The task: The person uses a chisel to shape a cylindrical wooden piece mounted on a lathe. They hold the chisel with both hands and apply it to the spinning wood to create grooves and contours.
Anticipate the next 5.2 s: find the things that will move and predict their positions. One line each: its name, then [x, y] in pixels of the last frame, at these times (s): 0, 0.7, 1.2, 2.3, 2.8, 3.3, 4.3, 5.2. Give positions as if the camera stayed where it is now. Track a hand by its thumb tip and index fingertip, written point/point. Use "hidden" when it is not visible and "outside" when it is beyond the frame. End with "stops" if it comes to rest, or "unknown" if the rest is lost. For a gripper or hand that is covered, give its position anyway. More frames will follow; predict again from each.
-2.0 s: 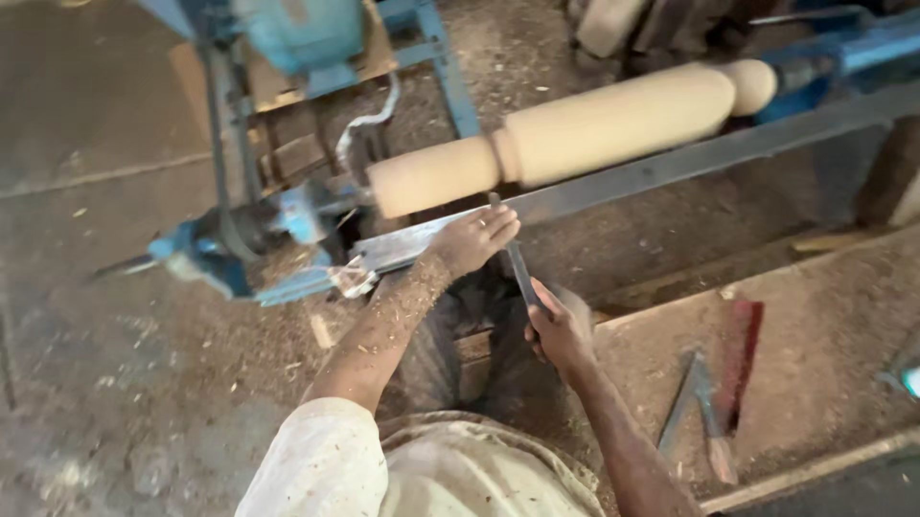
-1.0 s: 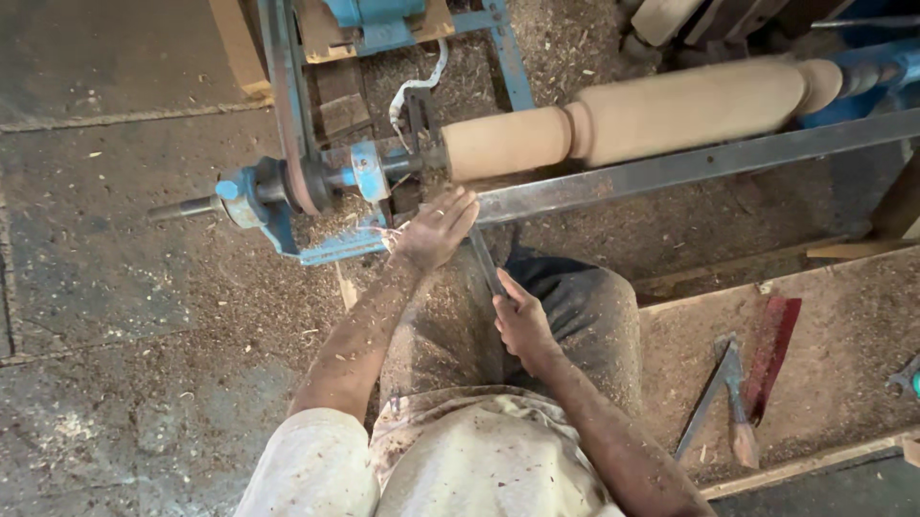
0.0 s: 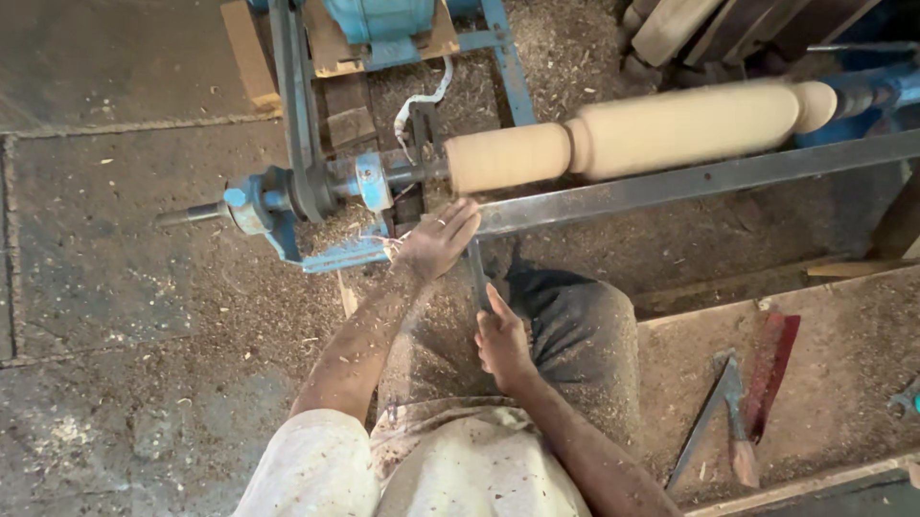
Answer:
right hand: [479, 318]/[486, 289] [481, 311]/[487, 281] [482, 305]/[486, 276] [482, 309]/[488, 280] [483, 308]/[487, 279] [487, 306]/[489, 277] [488, 301]/[483, 272] [485, 313]/[491, 285]

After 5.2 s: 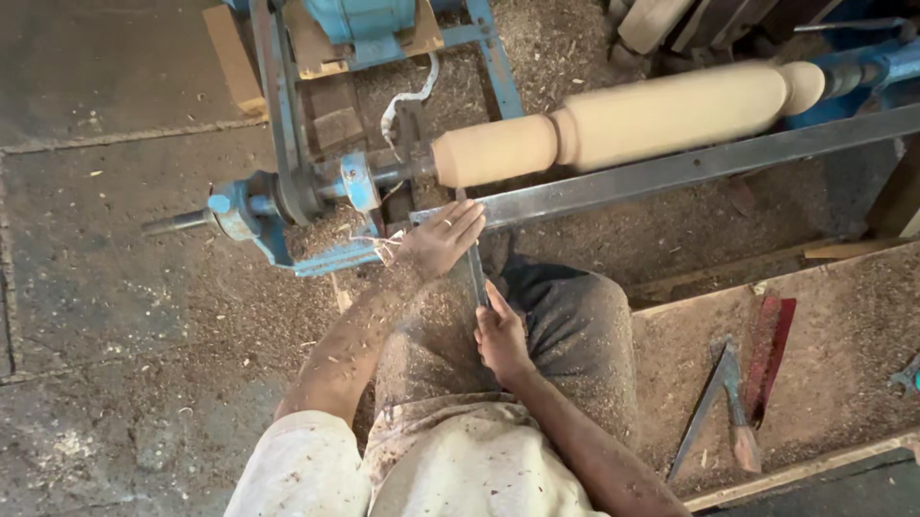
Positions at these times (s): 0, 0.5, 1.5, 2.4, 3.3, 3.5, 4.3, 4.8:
left hand: [475, 238]/[486, 212] [480, 224]/[485, 199] [485, 230]/[481, 198] [486, 225]/[479, 194] [487, 224]/[474, 192] [488, 222]/[476, 188] [488, 240]/[503, 215] [485, 231]/[498, 206]
right hand: [477, 309]/[482, 282] [477, 301]/[482, 271] [483, 302]/[483, 272] [484, 295]/[482, 267] [490, 291]/[487, 264] [491, 290]/[484, 262] [495, 310]/[494, 284] [496, 304]/[498, 279]

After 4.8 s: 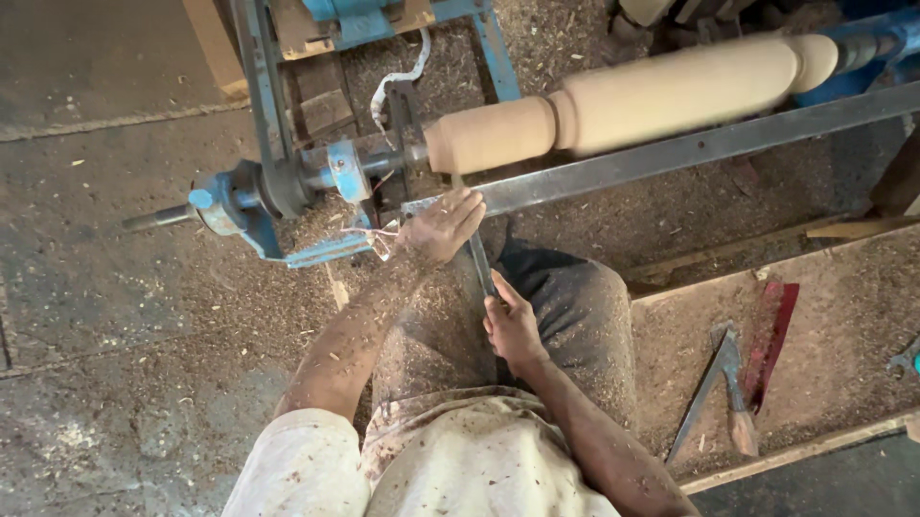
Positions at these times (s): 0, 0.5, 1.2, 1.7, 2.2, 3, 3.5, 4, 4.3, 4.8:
long flat steel chisel: [483, 270] [485, 269] [484, 265] [486, 266] [489, 265] [495, 260] [499, 259] [480, 265] stops
left hand: [473, 226]/[487, 200] [476, 223]/[483, 198] [482, 218]/[481, 189] [481, 220]/[480, 189] [482, 218]/[477, 188] [479, 207]/[474, 181] [472, 222]/[476, 192] [466, 232]/[482, 203] stops
right hand: [486, 300]/[488, 273] [489, 299]/[490, 273] [490, 293]/[487, 266] [491, 291]/[486, 264] [496, 289]/[488, 261] [503, 280]/[496, 253] [513, 280]/[504, 254] [483, 302]/[488, 275] stops

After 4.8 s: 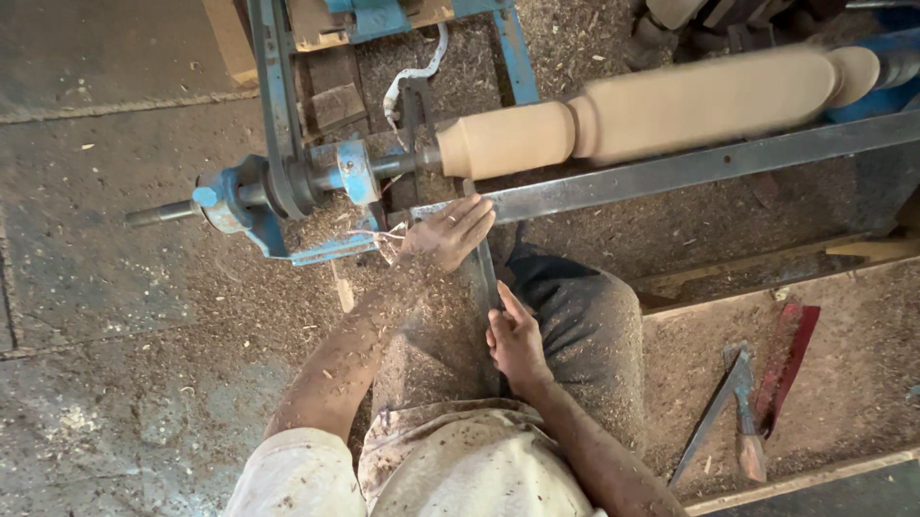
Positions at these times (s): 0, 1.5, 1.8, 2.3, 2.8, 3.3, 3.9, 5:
long flat steel chisel: [487, 276] [504, 267] [512, 281] [464, 342] [552, 317] [502, 285] [506, 269] [512, 267]
left hand: [475, 239]/[492, 211] [483, 224]/[489, 199] [479, 246]/[476, 205] [332, 405]/[328, 343] [560, 349]/[554, 342] [474, 235]/[513, 220] [487, 227]/[505, 202] [493, 218]/[509, 197]
right hand: [492, 314]/[496, 285] [518, 297]/[513, 266] [531, 303]/[524, 270] [471, 357]/[469, 321] [578, 411]/[607, 388] [508, 322]/[499, 312] [510, 305]/[510, 276] [516, 302]/[514, 269]

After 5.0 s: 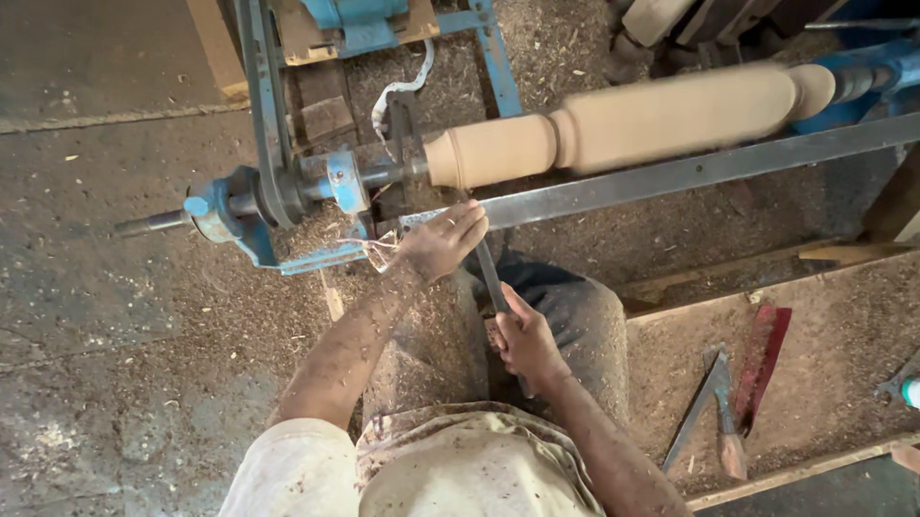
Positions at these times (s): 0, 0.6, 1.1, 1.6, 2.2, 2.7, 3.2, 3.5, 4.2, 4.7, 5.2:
long flat steel chisel: [493, 284] [502, 293] [510, 303] [513, 290] [525, 280] [517, 281] [520, 279] [515, 281] [507, 283] [532, 288] [526, 276]
left hand: [474, 235]/[490, 215] [474, 240]/[491, 218] [489, 247]/[513, 226] [494, 235]/[512, 213] [492, 233]/[510, 210] [492, 228]/[508, 206] [493, 226]/[506, 205] [499, 223]/[510, 203] [482, 229]/[495, 207] [505, 234]/[523, 212] [511, 221]/[525, 195]
right hand: [498, 320]/[495, 286] [504, 320]/[503, 285] [515, 328]/[507, 297] [515, 319]/[512, 286] [534, 308]/[529, 276] [522, 305]/[518, 275] [526, 303]/[519, 275] [521, 304]/[515, 275] [513, 307]/[506, 277] [538, 313]/[536, 282] [530, 302]/[527, 273]

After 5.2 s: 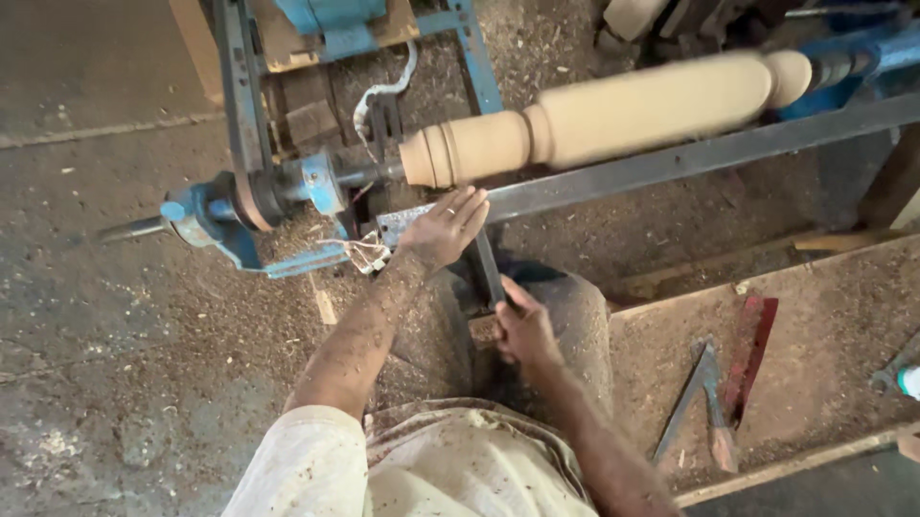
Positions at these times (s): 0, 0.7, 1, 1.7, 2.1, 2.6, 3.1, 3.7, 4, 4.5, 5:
long flat steel chisel: [493, 279] [512, 268] [503, 273] [501, 274] [516, 268] [511, 269] [507, 270] [509, 271] [496, 275] [520, 270] [507, 266]
left hand: [474, 224]/[487, 197] [477, 216]/[484, 196] [476, 216]/[486, 192] [480, 219]/[496, 198] [485, 214]/[500, 192] [480, 215]/[494, 191] [484, 214]/[494, 193] [481, 211]/[490, 190] [481, 218]/[488, 194] [486, 215]/[494, 191] [482, 207]/[489, 185]
right hand: [498, 304]/[497, 276] [520, 293]/[515, 259] [509, 296]/[506, 268] [502, 300]/[499, 266] [520, 290]/[514, 257] [515, 290]/[509, 260] [511, 295]/[506, 263] [514, 292]/[508, 264] [496, 295]/[494, 267] [521, 288]/[514, 260] [512, 285]/[506, 260]

